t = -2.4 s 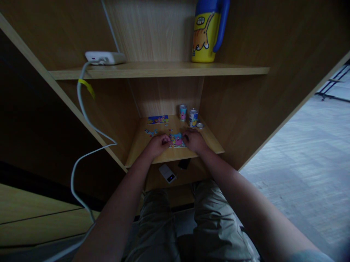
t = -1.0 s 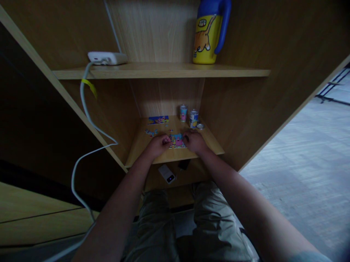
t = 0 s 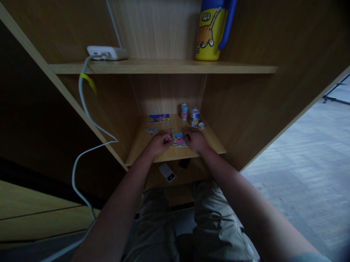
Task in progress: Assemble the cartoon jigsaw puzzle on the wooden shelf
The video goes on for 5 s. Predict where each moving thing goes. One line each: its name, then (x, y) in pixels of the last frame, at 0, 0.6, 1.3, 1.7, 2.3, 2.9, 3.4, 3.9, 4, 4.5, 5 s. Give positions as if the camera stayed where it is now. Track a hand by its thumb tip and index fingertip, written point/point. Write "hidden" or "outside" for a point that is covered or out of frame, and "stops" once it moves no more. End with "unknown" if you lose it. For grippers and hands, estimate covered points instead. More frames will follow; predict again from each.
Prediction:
small cartoon jigsaw piece: (171, 139) (171, 139) (170, 139) (170, 139) (170, 139) (170, 139) (171, 139) (170, 136) (168, 134) (164, 133) (165, 133)
left hand: (173, 142)/(171, 143) (173, 143)/(171, 143) (173, 142)/(171, 143) (173, 142)/(170, 144) (174, 143)/(171, 144) (174, 142)/(171, 144) (174, 142)/(171, 143) (171, 137)/(170, 137) (170, 136)/(168, 136) (168, 135)/(165, 134) (168, 136)/(165, 133)

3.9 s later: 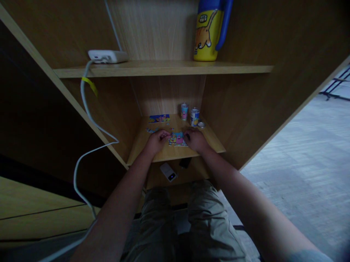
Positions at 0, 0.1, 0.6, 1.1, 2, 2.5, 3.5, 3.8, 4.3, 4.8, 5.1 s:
small cartoon jigsaw piece: (170, 135) (168, 134) (164, 133) (165, 133) (163, 132) (164, 132) (166, 133) (166, 132) (166, 132) stops
left hand: (170, 137)/(169, 137) (170, 136)/(168, 136) (168, 135)/(165, 134) (167, 136)/(165, 133) (164, 135)/(164, 132) (166, 134)/(165, 133) (167, 134)/(165, 133) (167, 135)/(164, 133) (168, 136)/(165, 133) stops

